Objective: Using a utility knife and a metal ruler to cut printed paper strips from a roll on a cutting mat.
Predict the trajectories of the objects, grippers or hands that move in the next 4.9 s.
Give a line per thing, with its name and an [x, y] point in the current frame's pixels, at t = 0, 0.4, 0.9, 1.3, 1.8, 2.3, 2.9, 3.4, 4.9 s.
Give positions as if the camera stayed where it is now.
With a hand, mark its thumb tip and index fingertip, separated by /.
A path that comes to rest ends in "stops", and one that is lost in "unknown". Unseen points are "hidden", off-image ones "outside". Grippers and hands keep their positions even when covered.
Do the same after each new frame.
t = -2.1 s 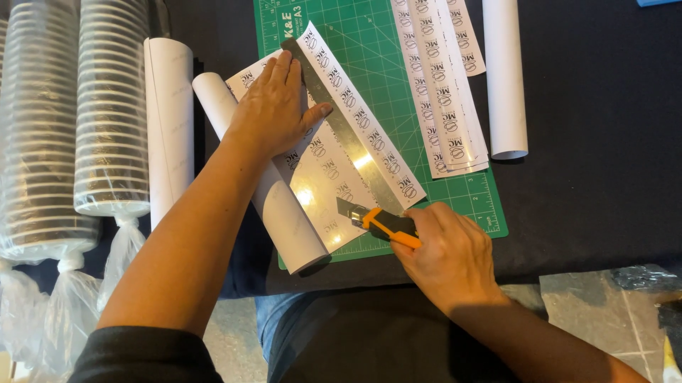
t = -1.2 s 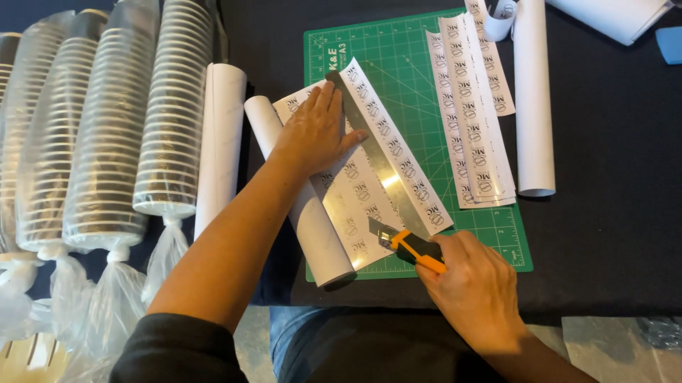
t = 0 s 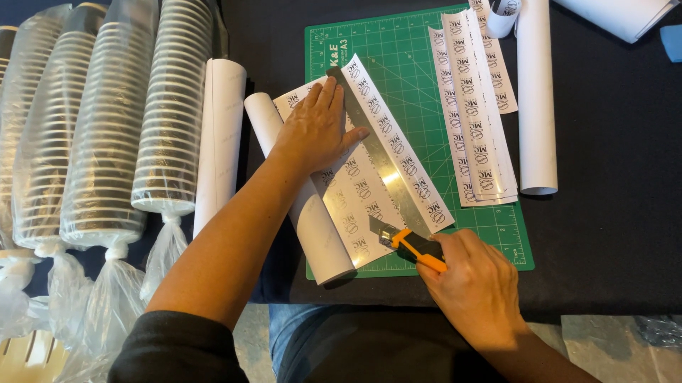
orange and black utility knife: [411, 246] [411, 244] [448, 123] [359, 92] [354, 85] [348, 82] [358, 108] [388, 161] [504, 238]
partly unrolled printed paper roll: [330, 188] [330, 181] [337, 171] [343, 172] [346, 171] [348, 171] [348, 170] [348, 166] [347, 164]
left hand: [368, 129]/[340, 85] [380, 161]/[341, 84] [386, 169]/[350, 92] [384, 170]/[349, 83] [386, 167]/[348, 91] [385, 169]/[351, 89] [381, 163]/[352, 97] [389, 166]/[353, 112] [389, 167]/[348, 102]
right hand: [426, 257]/[438, 244] [429, 256]/[437, 245] [452, 154]/[445, 156] [369, 104]/[354, 72] [365, 95]/[351, 73] [362, 98]/[348, 68] [377, 122]/[365, 110] [404, 179]/[390, 144] [493, 263]/[514, 237]

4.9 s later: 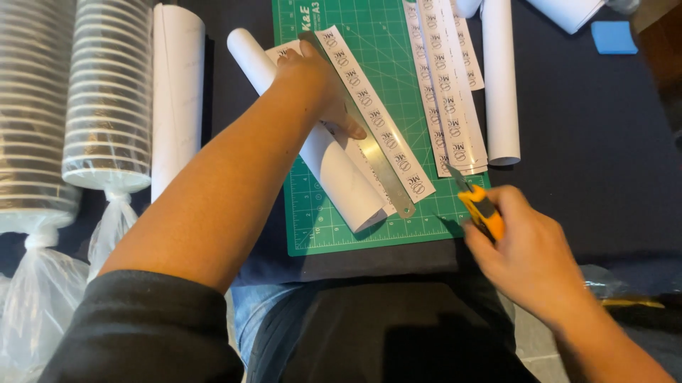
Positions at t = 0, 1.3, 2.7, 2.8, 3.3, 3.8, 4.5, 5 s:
orange and black utility knife: [478, 206] [411, 177] [388, 197] [389, 201] [391, 207] [392, 208] [391, 206] [392, 216]
metal ruler: [359, 128] [371, 101] [356, 118] stops
partly unrolled printed paper roll: [322, 138] [329, 131] [303, 143] [304, 143] [302, 146] stops
left hand: [367, 141]/[322, 73] [316, 121]/[297, 82] [348, 90]/[324, 52] [351, 94]/[323, 54] stops
right hand: [469, 229]/[486, 205] [415, 198]/[420, 165] [400, 210]/[393, 181] [399, 215]/[393, 183] [398, 221]/[398, 184] [400, 221]/[399, 185] [398, 221]/[400, 185] [405, 216]/[415, 209]

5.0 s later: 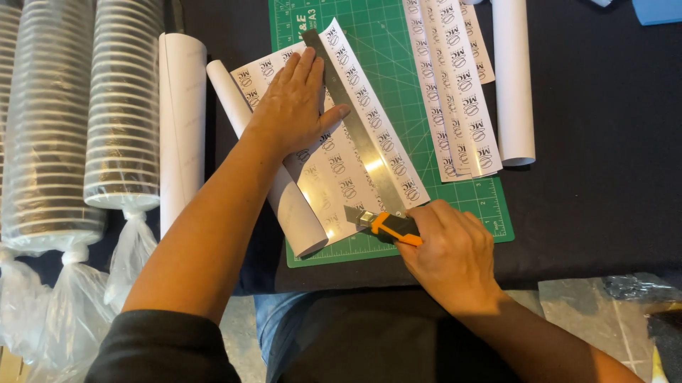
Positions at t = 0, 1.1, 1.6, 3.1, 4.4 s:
orange and black utility knife: [390, 227] [389, 228] [389, 229] [389, 226] [327, 51]
partly unrolled printed paper roll: [300, 159] [299, 159] [305, 157] [303, 157] [312, 149]
left hand: [348, 106]/[321, 57] [348, 107]/[319, 58] [358, 128]/[320, 57] [357, 131]/[317, 61] [362, 143]/[315, 67]
right hand: [404, 226]/[413, 219] [391, 225]/[412, 217] [393, 235]/[414, 228] [387, 234]/[411, 222] [337, 67]/[329, 39]

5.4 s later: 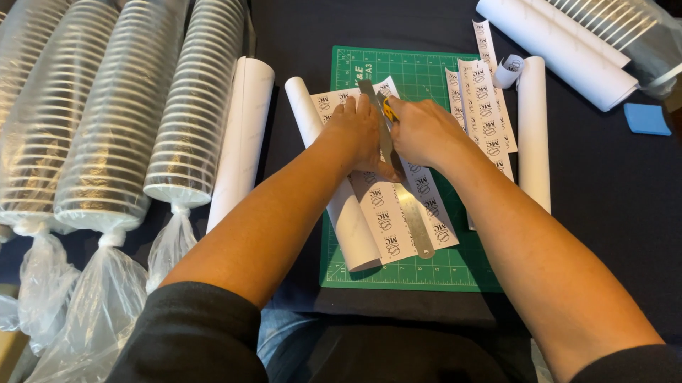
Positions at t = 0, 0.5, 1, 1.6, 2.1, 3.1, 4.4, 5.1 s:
orange and black utility knife: [389, 111] [402, 148] [419, 196] [445, 260] [455, 283] [455, 211] [423, 249] [430, 239]
printed paper strip: hidden hidden hidden [415, 158] [415, 158] [409, 160] [480, 150] [480, 150]
left hand: [400, 184]/[368, 112] [401, 178]/[370, 111] [404, 180]/[370, 114] [405, 185]/[375, 106] [405, 184]/[376, 111] [402, 188]/[368, 118] [389, 185]/[360, 119] [380, 149]/[346, 143]
right hand: [400, 124]/[391, 109] [414, 169]/[404, 149] [435, 220]/[424, 189] [458, 298]/[449, 248] [472, 335]/[461, 275] [449, 236]/[463, 223] [423, 267]/[433, 235] [436, 254]/[439, 228]

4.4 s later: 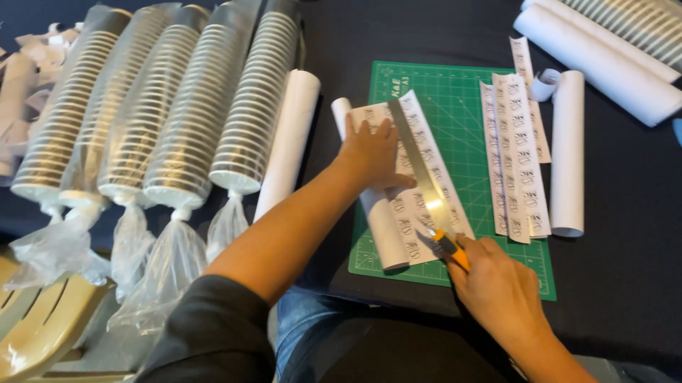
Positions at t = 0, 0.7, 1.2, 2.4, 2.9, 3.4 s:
orange and black utility knife: [449, 248] [456, 239] [456, 241] [462, 247] [457, 254] [456, 260]
left hand: [419, 185]/[396, 125] [413, 153]/[381, 147] [425, 156]/[393, 125] [424, 155]/[403, 111] stops
right hand: [448, 265]/[459, 236] [461, 253]/[466, 230] [460, 255]/[465, 230] [462, 261]/[466, 234] [465, 267]/[472, 251] [474, 271]/[477, 262]

